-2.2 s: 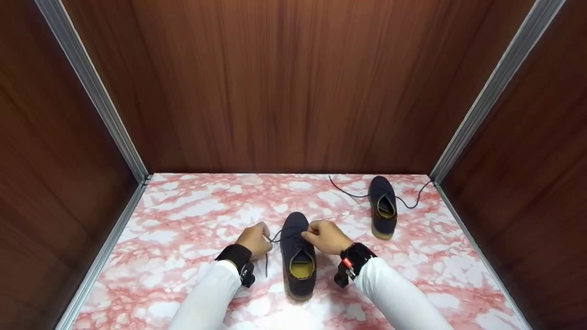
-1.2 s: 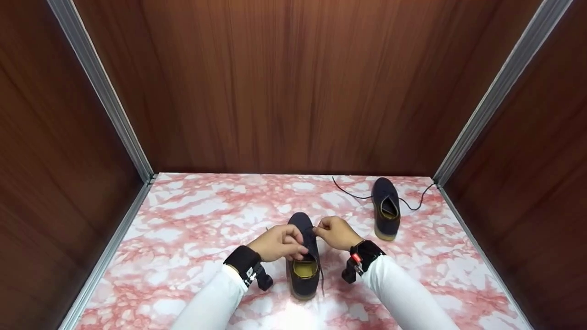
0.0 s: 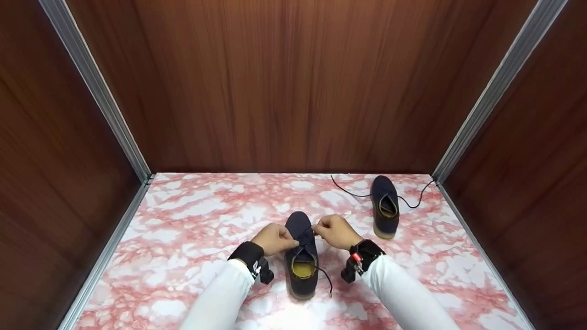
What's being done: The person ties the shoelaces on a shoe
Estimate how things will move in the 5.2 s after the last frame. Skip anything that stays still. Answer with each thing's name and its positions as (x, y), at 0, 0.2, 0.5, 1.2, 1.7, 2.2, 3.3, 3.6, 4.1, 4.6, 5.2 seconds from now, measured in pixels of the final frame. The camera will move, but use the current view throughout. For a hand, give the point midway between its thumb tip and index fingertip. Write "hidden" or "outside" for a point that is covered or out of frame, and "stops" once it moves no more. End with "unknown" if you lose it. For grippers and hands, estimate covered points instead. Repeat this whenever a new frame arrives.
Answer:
left hand: (300, 241) (303, 236) (308, 237) (311, 235) (310, 236) (307, 236) stops
right hand: (320, 229) (320, 228) (319, 226) (316, 222) (320, 217) (322, 231) (310, 259) (310, 260) (317, 251) (315, 241) (313, 238)

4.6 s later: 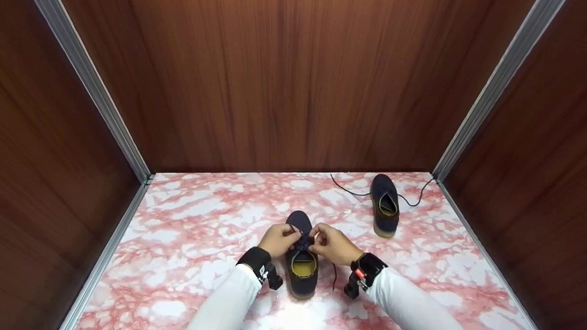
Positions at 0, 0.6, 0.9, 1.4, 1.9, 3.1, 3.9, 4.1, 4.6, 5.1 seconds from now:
left hand: (305, 232) (305, 234) (304, 234) (305, 229) (296, 225) (301, 236) (302, 237) (291, 226) (300, 232) (304, 236)

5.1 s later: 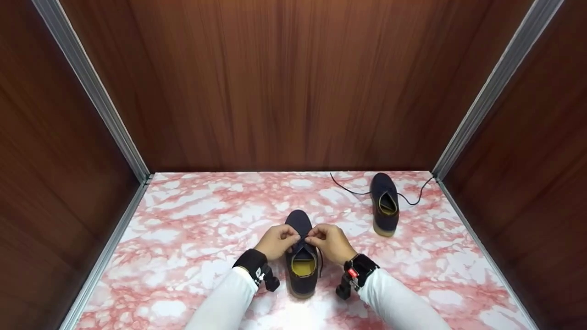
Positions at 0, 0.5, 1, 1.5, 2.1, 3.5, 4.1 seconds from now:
left hand: (304, 235) (304, 234) (303, 234) (294, 232) (282, 233) (292, 233) (292, 236)
right hand: (312, 236) (323, 235) (319, 245) (327, 234) (335, 234) stops

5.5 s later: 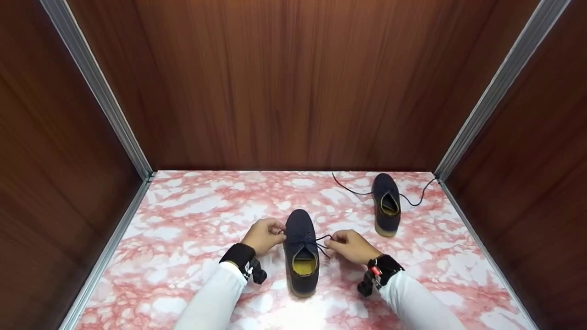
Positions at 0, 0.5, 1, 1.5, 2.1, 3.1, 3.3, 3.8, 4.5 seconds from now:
left hand: (290, 230) (293, 223) (302, 225) (304, 224) (299, 226) (294, 233) (298, 233) (302, 244) (299, 253)
right hand: (334, 244) (325, 220) (325, 222) (328, 227) (329, 224) (341, 228) (343, 229) (360, 218) (387, 212)

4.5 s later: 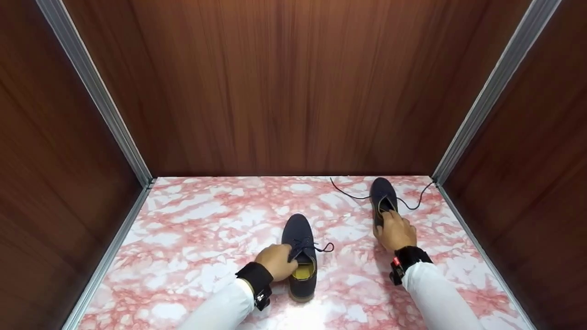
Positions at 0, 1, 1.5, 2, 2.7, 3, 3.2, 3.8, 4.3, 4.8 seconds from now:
navy lace-up shoe with yellow lining: (300, 258) (268, 216) (257, 209) (253, 204) stops
navy lace-up shoe with yellow lining: (384, 208) (384, 208) (383, 207) (384, 207) (375, 213) (347, 226) (330, 238) (306, 262) stops
left hand: (297, 258) (264, 213) (253, 206) (245, 200) (253, 205) (262, 212) (266, 219) (284, 247) (300, 258) (302, 255)
right hand: (384, 216) (389, 218) (388, 218) (388, 219) (376, 228) (348, 241) (330, 255) (313, 291) stops

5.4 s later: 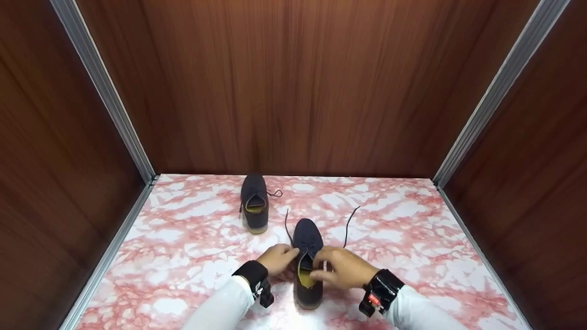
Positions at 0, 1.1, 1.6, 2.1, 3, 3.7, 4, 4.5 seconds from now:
left hand: (303, 252) (300, 251) (296, 247) (298, 240) (310, 234) (302, 223) (317, 221) (310, 231)
right hand: (317, 270) (347, 245) (347, 251) (355, 250) (356, 242) (359, 244) (359, 244) (357, 234)

